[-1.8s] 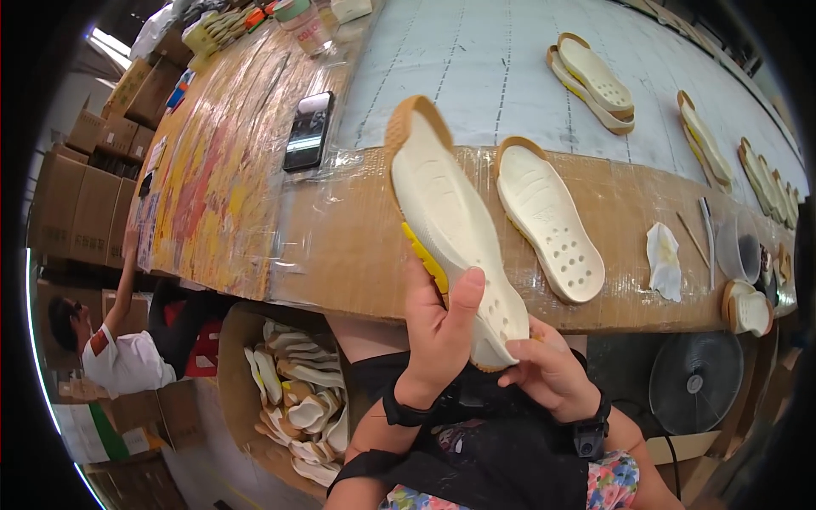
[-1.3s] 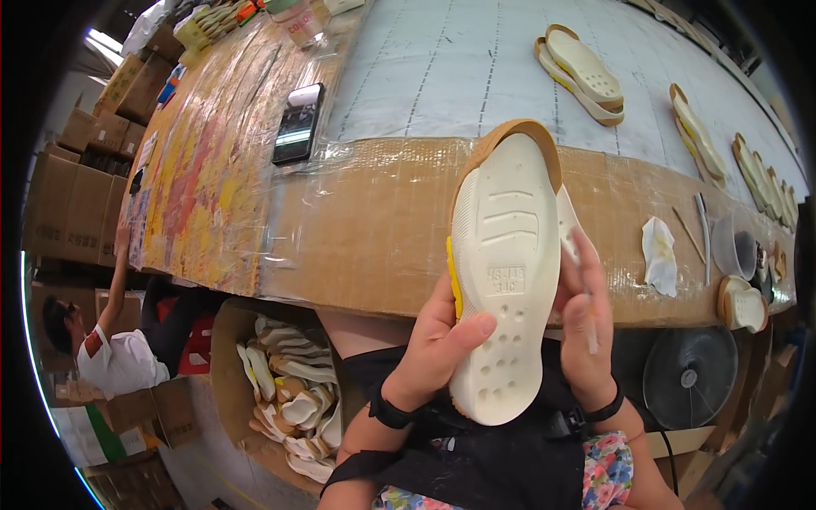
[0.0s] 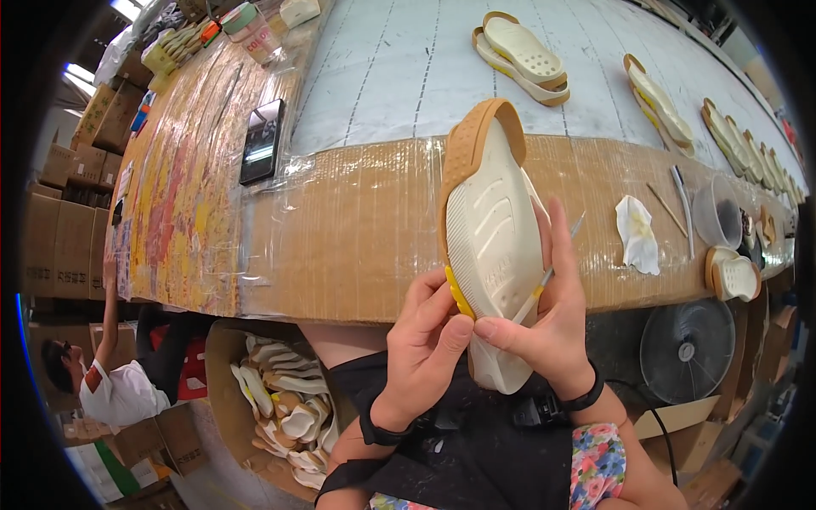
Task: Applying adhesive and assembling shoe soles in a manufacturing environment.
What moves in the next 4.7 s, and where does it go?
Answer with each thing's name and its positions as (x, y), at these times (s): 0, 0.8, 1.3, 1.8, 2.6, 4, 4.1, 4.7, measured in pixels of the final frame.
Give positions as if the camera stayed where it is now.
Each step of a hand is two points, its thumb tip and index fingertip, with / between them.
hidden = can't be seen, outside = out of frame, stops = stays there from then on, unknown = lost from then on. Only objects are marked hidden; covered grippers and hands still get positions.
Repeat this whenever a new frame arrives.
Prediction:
white and tan sole with yellow insert: (492, 242) (490, 253) (500, 249) (498, 247) (422, 256) (491, 309) (489, 312) (471, 306)
thin glue applicator with needle tip: (555, 265) (541, 264) (548, 286) (549, 267) (511, 321) (559, 294) (556, 293) (516, 270)
left hand: (467, 317)/(461, 268) (461, 300)/(449, 262) (458, 300)/(455, 271) (475, 298)/(464, 259) (411, 271)/(429, 247) (458, 288)/(451, 221) (457, 286)/(449, 223) (398, 251)/(417, 225)
right hand: (480, 331)/(554, 204) (484, 311)/(538, 205) (483, 331)/(565, 212) (484, 318)/(557, 210) (454, 345)/(487, 250) (509, 304)/(512, 240) (504, 302)/(508, 240) (464, 270)/(465, 225)

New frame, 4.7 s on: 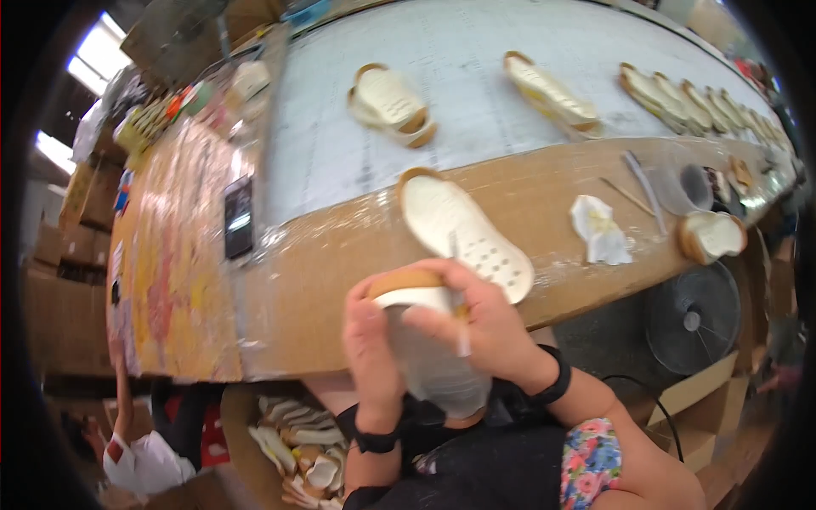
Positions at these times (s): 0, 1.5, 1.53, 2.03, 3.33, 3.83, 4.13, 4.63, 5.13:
pair of white and tan soles: (390, 105) (390, 105) (390, 105) (305, 173) (356, 340) (371, 343) (374, 339) (358, 328) (311, 334)
thin glue applicator with needle tip: (459, 303) (409, 115) (409, 114) hidden (501, 346) (507, 348) (505, 344) (495, 344) (436, 351)
left hand: (360, 308)/(375, 281) (380, 296)/(381, 287) (380, 295)/(382, 286) (368, 291)/(354, 261) (356, 373)/(373, 352) (365, 369)/(382, 351) (366, 364)/(379, 342) (383, 356)/(378, 318) (337, 342)/(356, 305)
right hand: (411, 315)/(408, 275) (407, 104)/(410, 108) (395, 113)/(403, 114) (396, 178)/(388, 166) (464, 342)/(446, 316) (471, 343)/(451, 319) (468, 339)/(449, 314) (454, 331)/(445, 289) (400, 385)/(394, 282)

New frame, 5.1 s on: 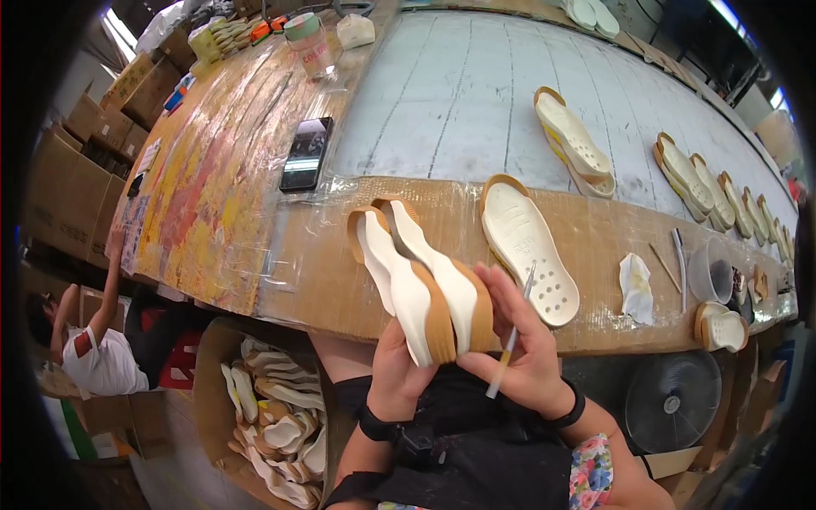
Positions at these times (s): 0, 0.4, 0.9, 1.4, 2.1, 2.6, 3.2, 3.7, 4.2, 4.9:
pair of white and tan soles: (421, 283) (406, 283) (492, 247) (485, 241) (449, 245) stops
pair of white and tan soles: (574, 142) (574, 142) (574, 142) (558, 139) (548, 136) (490, 241) (480, 259) (515, 268) (498, 268) (570, 303)
thin glue applicator with needle tip: (509, 342) (521, 371) (566, 292) (592, 163) (603, 220) (607, 311) (584, 347) (586, 364) (594, 370) (565, 362)
left hand: (400, 304)/(426, 276) (422, 341)/(432, 270) (494, 286)/(477, 253) (485, 280)/(456, 240) (456, 279)/(426, 236) (505, 279)/(471, 222) (543, 328)/(477, 243) (566, 368)/(492, 253) (512, 332)/(488, 278) (393, 301)/(448, 254)
right hand: (461, 365)/(491, 267) (477, 411)/(484, 326) (561, 274)/(555, 261) (588, 159)/(593, 154) (563, 152)/(564, 154) (553, 314)/(540, 280) (553, 320)/(541, 288) (559, 337)/(545, 304) (567, 350)/(576, 302) (497, 391)/(556, 272)

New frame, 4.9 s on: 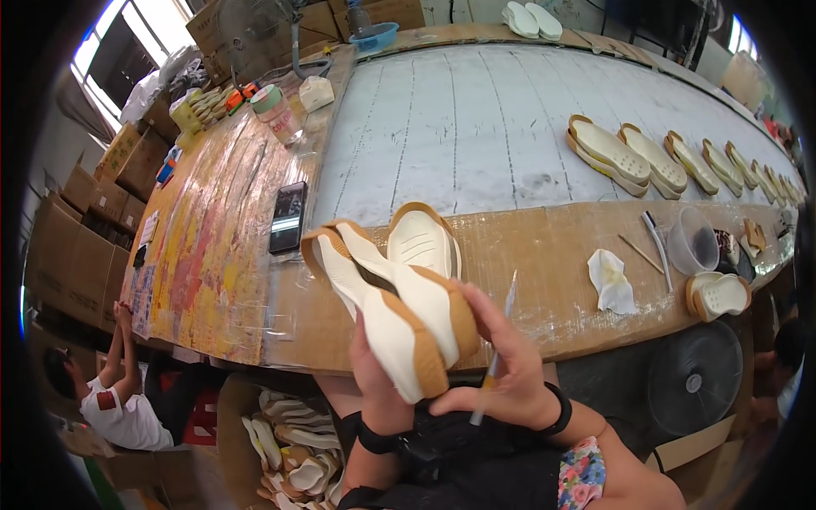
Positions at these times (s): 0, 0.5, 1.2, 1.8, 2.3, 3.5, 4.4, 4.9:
single white and tan sole: hidden hidden (387, 313) (246, 438) hidden hidden hidden hidden
pair of white and tan soles: (423, 245) (447, 289) (355, 344) (259, 462) hidden hidden hidden hidden
pair of white and tan soles: (393, 306) (400, 286) (314, 385) (279, 493) hidden hidden hidden hidden
pair of white and tan soles: (608, 154) (608, 154) (608, 154) (608, 154) (608, 154) (427, 289) (450, 314) (398, 289)
thin glue applicator with needle tip: (493, 361) (475, 319) (413, 364) (331, 408) hidden (488, 321) (506, 353) (486, 342)
left hand: (346, 331)/(384, 288) (385, 283)/(401, 279) (335, 408)/(339, 391) (299, 488)/(300, 479) (304, 385)/(308, 379) (442, 332)/(423, 301) (401, 348)/(401, 319) (413, 324)/(373, 294)
right hand: (437, 393)/(469, 286) (451, 308)/(454, 280) (384, 378)/(367, 337) (316, 419)/(298, 400) (532, 179)/(525, 172) (461, 318)/(452, 301) (478, 355)/(466, 337) (453, 348)/(458, 286)

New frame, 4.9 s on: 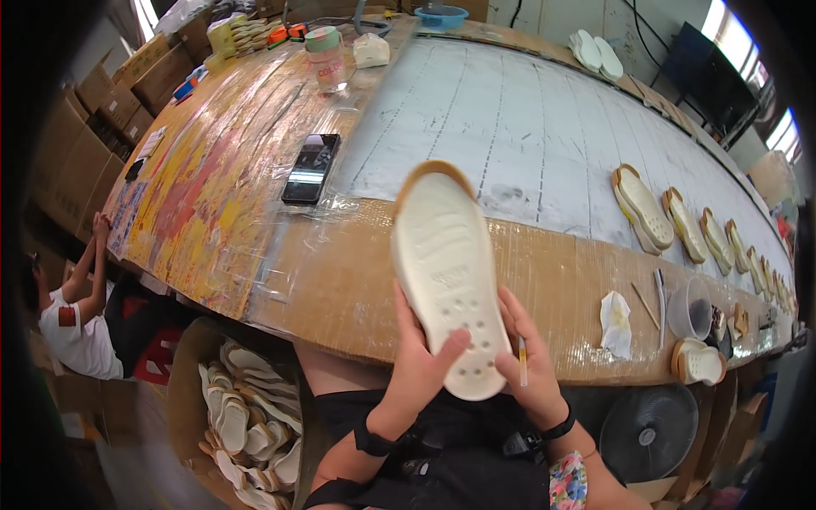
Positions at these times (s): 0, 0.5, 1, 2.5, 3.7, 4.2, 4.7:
pair of white and tan soles: (449, 280) (421, 288) (420, 283) (381, 296) stops
pair of white and tan soles: (641, 209) (641, 209) (641, 209) (440, 267) (460, 246) (424, 272) (371, 263)
thin glue applicator with needle tip: (522, 357) (496, 392) (585, 294) hidden (551, 337) (512, 370) (483, 345)
left hand: (453, 322)/(409, 276) (410, 343)/(426, 308) (397, 313)/(375, 275) (463, 322)/(419, 276) (463, 305)/(397, 250) (374, 299)/(412, 275) (339, 267)/(372, 259)
right hand: (491, 357)/(502, 292) (451, 411)/(479, 320) (569, 259)/(568, 239) (502, 318)/(487, 293) (519, 324)/(529, 283) (467, 389)/(493, 299) (451, 340)/(468, 285)

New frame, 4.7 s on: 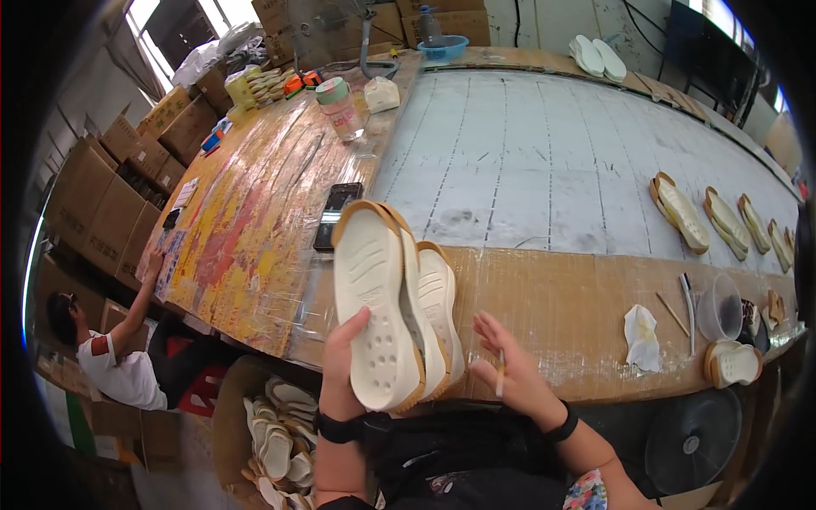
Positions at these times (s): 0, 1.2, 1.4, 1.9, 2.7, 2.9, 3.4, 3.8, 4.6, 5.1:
pair of white and tan soles: (440, 306) (294, 397) (277, 434) (276, 449) hidden hidden hidden hidden hidden hidden
pair of white and tan soles: (383, 306) (246, 460) (250, 481) (293, 488) hidden hidden hidden hidden hidden hidden
pair of white and tan soles: (680, 212) (680, 212) (680, 212) (680, 212) (680, 212) (680, 212) (652, 204) (618, 183) (455, 312) (435, 303)
thin glue applicator with needle tip: (501, 370) (422, 398) (448, 373) (491, 370) (655, 248) (674, 227) hidden hidden hidden (531, 383)
left hand: (364, 308)/(395, 298) (286, 457)/(290, 432) (277, 482)/(278, 461) (341, 465)/(342, 464) (370, 361)/(367, 365) (360, 395)/(357, 399) (318, 443)/(312, 444) (320, 348)/(320, 340) (489, 340)/(460, 304) (452, 325)/(439, 302)
right hand: (470, 367)/(485, 315) (386, 400)/(376, 369) (411, 374)/(404, 355) (461, 371)/(452, 364) (570, 269)/(558, 268) (672, 221)/(685, 221) (683, 228)/(688, 227) (637, 213)/(635, 211) (518, 375)/(507, 344) (491, 391)/(525, 319)

